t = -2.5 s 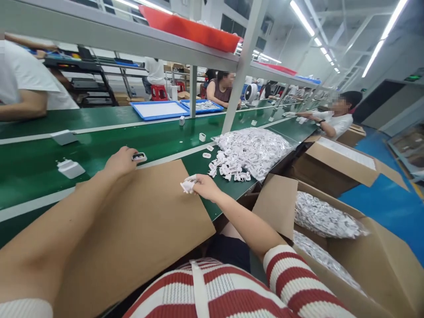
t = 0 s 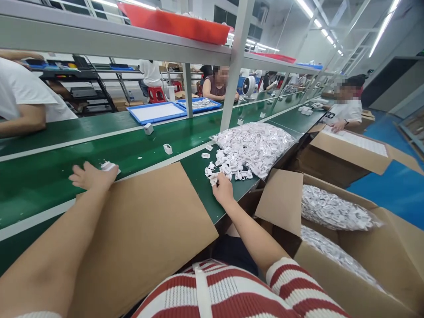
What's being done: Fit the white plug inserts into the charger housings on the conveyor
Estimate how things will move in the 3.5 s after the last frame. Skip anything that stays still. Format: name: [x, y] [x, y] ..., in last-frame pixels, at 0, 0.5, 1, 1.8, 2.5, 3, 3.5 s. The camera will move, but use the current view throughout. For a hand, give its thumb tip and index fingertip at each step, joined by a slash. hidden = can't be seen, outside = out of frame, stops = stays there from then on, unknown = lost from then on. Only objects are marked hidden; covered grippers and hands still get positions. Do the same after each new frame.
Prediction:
white charger housing: [111, 170] [95, 177] stops
white plug insert: [105, 165] [88, 173] [88, 173] [88, 173] [88, 173] [88, 173] hidden
white charger housing: [168, 149] [164, 151] [174, 190] [171, 207] stops
white plug insert: hidden [214, 177] [210, 179] [182, 200] [181, 198] [181, 202] [181, 203]
left hand: [120, 163]/[92, 164] [164, 154]/[163, 145] [180, 191]/[175, 186] [183, 207]/[181, 198] [183, 208]/[182, 200] [183, 208]/[180, 193] [183, 208]/[184, 203]
right hand: [216, 183]/[212, 179] [215, 182]/[211, 182] [207, 178]/[207, 175] [182, 200]/[175, 198] [182, 197]/[177, 195] [181, 201]/[175, 200] [185, 203]/[179, 202]

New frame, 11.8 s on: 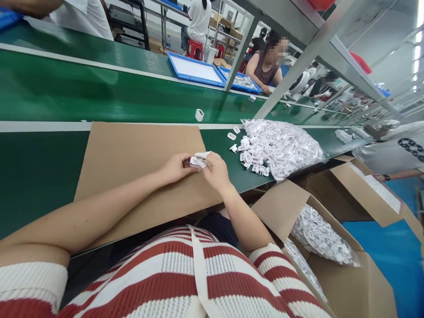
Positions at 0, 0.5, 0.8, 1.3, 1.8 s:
white charger housing: [195, 163] [195, 164] [190, 153] [144, 106] [131, 107]
white plug insert: [199, 161] [198, 163] [192, 150] [142, 100] [127, 99]
white charger housing: [199, 115] [199, 115] [199, 115] [199, 115] [177, 106]
white plug insert: hidden hidden hidden [229, 149] [218, 157]
left hand: [201, 168]/[197, 164] [198, 168]/[194, 168] [193, 155]/[189, 151] [154, 105]/[135, 92] [168, 113]/[168, 109]
right hand: [206, 163]/[196, 157] [206, 167]/[197, 162] [210, 158]/[210, 146] [234, 154]/[231, 151] [217, 157]/[217, 153]

